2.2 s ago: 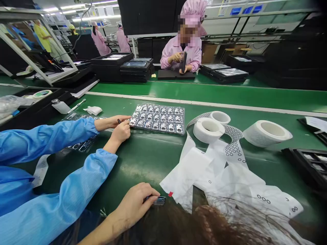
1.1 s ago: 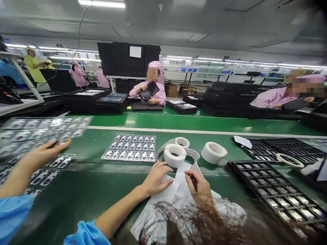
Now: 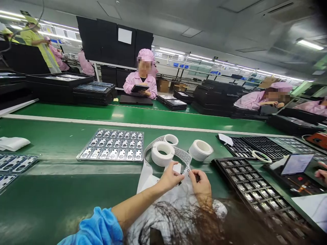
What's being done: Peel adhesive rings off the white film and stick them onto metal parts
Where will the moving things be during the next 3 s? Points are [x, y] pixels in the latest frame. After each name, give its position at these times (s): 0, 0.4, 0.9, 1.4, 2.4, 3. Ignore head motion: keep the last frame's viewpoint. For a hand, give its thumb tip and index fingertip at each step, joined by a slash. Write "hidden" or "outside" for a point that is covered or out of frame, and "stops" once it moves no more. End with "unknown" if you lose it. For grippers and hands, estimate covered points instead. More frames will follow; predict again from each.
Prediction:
black tweezers: [197, 178] [198, 178] [210, 182] [200, 184] [208, 184] [202, 182]
white film strip with black adhesive rings: [185, 177] [184, 176] [186, 177] [186, 178] [186, 182] [185, 185]
right hand: [190, 172]/[190, 173] [191, 172]/[190, 174] [201, 170]/[197, 171] [191, 180]/[191, 182] [201, 174]/[197, 171] [189, 178]/[193, 181]

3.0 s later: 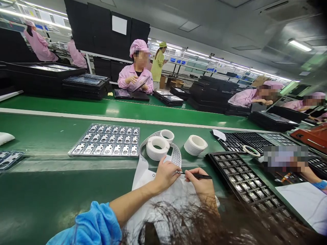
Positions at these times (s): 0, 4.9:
left hand: [179, 174]/[183, 174] outside

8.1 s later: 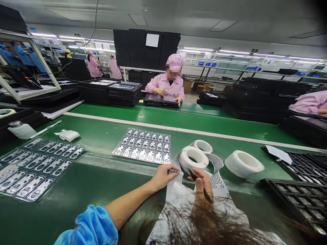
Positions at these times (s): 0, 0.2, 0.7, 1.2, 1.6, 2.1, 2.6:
right hand: [195, 177]/[192, 171] [185, 179]/[188, 179] [185, 180]/[188, 181] [186, 180]/[187, 181] [186, 181]/[188, 182] stops

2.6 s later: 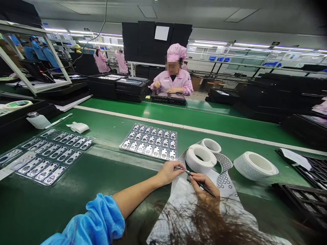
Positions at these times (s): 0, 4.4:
white film strip with black adhesive rings: [181, 184] [218, 210]
left hand: [182, 170]/[187, 171] outside

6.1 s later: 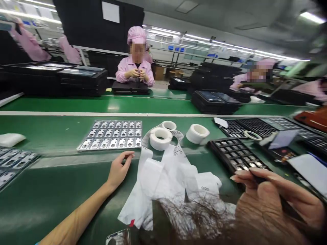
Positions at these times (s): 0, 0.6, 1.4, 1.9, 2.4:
black tweezers: [266, 187] [221, 198] [218, 197] [215, 188] [213, 191]
white film strip with black adhesive rings: [180, 170] [203, 183] [199, 183] [197, 183] [198, 187]
left hand: [132, 156]/[133, 154] [205, 195]/[202, 178] [201, 185]/[199, 181] [201, 186]/[201, 183] [198, 185]/[201, 186]
right hand: [259, 177]/[257, 174] [213, 191]/[214, 185] [207, 188]/[208, 180] [203, 189]/[203, 185] [210, 195]/[213, 197]

